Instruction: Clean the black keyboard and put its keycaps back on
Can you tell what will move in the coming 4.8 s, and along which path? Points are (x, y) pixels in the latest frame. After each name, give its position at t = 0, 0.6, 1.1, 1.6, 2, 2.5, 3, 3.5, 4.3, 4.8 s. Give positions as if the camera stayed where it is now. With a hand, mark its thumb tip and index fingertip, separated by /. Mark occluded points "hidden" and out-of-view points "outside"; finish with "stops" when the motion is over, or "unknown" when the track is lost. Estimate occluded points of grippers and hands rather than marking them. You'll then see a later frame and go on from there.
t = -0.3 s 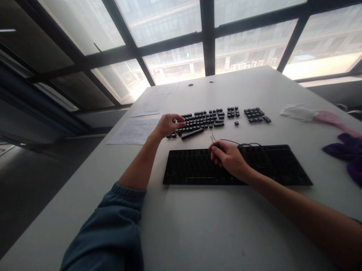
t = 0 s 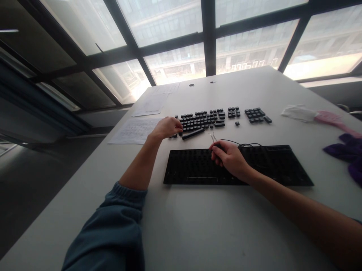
wire keycap puller: (215, 143) (216, 144) (216, 144) (216, 144) (216, 144) (216, 144) (215, 144) (216, 143) (216, 144) (239, 134)
left hand: (182, 131)/(183, 130) (177, 133)/(179, 133) (179, 136)/(183, 135) (181, 137)/(182, 135) (181, 137)/(180, 133) (191, 138)/(191, 135) (189, 137)/(191, 133) (189, 130)/(188, 129) (186, 127)/(186, 125) (219, 159)/(220, 159)
right hand: (212, 147)/(211, 151) (211, 147)/(211, 151) (211, 147)/(211, 151) (211, 147)/(210, 152) (211, 147)/(211, 151) (211, 147)/(211, 151) (211, 148)/(211, 151) (211, 147)/(211, 151) (211, 147)/(211, 151) (232, 136)/(230, 136)

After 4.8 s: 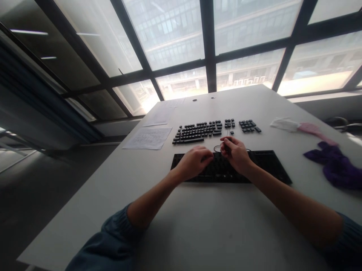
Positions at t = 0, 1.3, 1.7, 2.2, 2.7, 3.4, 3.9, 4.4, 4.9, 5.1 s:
wire keycap puller: (228, 139) (243, 143) stops
small black keycap: hidden (217, 168) (207, 132) (207, 138) stops
small black keycap: hidden hidden hidden hidden hidden hidden (226, 166) (214, 131) (211, 137) (212, 136)
left hand: (213, 159)/(214, 159) (219, 171)/(220, 168) (207, 135)/(208, 131) (208, 138)/(209, 136) (206, 128)/(206, 128) (231, 181)/(232, 176) (226, 168)/(226, 165) (214, 130)/(213, 128) (213, 138)/(212, 135) (214, 133)/(212, 131)
right hand: (223, 140)/(222, 141) (239, 146)/(237, 148) stops

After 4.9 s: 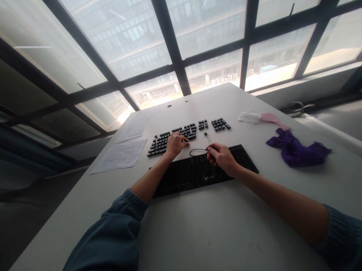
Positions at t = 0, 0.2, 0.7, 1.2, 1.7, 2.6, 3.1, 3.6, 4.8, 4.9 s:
small black keycap: hidden hidden hidden hidden hidden (208, 174) (190, 136) (191, 140) stops
left hand: (189, 143)/(188, 141) (188, 139)/(185, 137) (213, 188)/(212, 178) (210, 182)/(211, 178) (210, 181)/(211, 178) (208, 176)/(211, 174) (191, 139)/(191, 133) (192, 143)/(192, 139) (184, 134)/(183, 134) (187, 135)/(187, 135)

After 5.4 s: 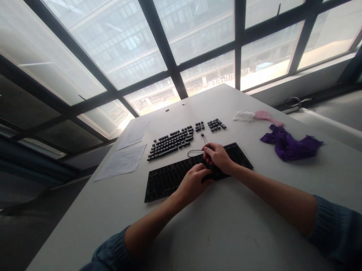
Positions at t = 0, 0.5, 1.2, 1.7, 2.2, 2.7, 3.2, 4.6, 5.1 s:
wire keycap puller: (207, 145) (207, 144) (206, 145) (207, 145) (206, 144) (207, 143) (225, 134) (229, 132) (229, 133)
small black keycap: hidden hidden (211, 173) (205, 166) (193, 142) stops
left hand: (213, 181)/(214, 175) (212, 178)/(214, 175) (216, 181)/(215, 176) (205, 169)/(204, 164) (195, 142)/(193, 139) (192, 139)/(190, 136) (224, 181)/(221, 174) (201, 140)/(199, 137) (200, 139)/(196, 136)
right hand: (204, 149)/(202, 150) (204, 149)/(202, 150) (203, 149)/(203, 151) (202, 149)/(203, 151) (203, 149)/(202, 151) (203, 148)/(203, 149) (221, 136)/(221, 137) (224, 136)/(224, 139) (225, 137)/(224, 139)

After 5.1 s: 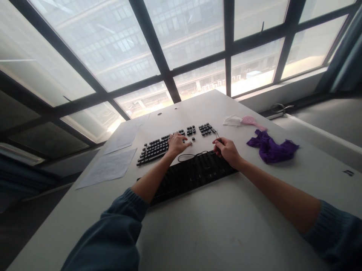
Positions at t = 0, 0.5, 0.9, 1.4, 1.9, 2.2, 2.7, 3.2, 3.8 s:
small black keycap: hidden hidden hidden hidden (202, 158) (194, 139) stops
left hand: (191, 143)/(187, 141) (190, 145)/(188, 143) (198, 149)/(197, 149) (215, 179)/(214, 175) (203, 159)/(202, 156) (195, 140)/(194, 139) (194, 142)/(193, 139) (190, 142)/(190, 139) (218, 176)/(219, 173)

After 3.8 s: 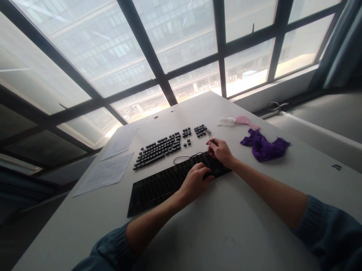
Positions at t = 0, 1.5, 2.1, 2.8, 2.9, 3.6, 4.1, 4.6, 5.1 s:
wire keycap puller: (211, 139) (211, 138) (221, 142) stops
small black keycap: (210, 172) hidden (193, 142) (193, 142) (193, 142) (193, 142) (193, 142) (193, 142) hidden
small black keycap: hidden hidden hidden hidden hidden hidden hidden (224, 169) (207, 132)
left hand: (213, 177)/(213, 174) (198, 144)/(198, 143) (219, 177)/(220, 172) (202, 140)/(202, 139) (202, 137)/(201, 134) (212, 150)/(210, 151) (226, 175)/(226, 171) (225, 172)/(226, 169) (207, 133)/(206, 131)
right hand: (208, 143)/(207, 144) (207, 143)/(206, 145) (217, 144)/(217, 146) stops

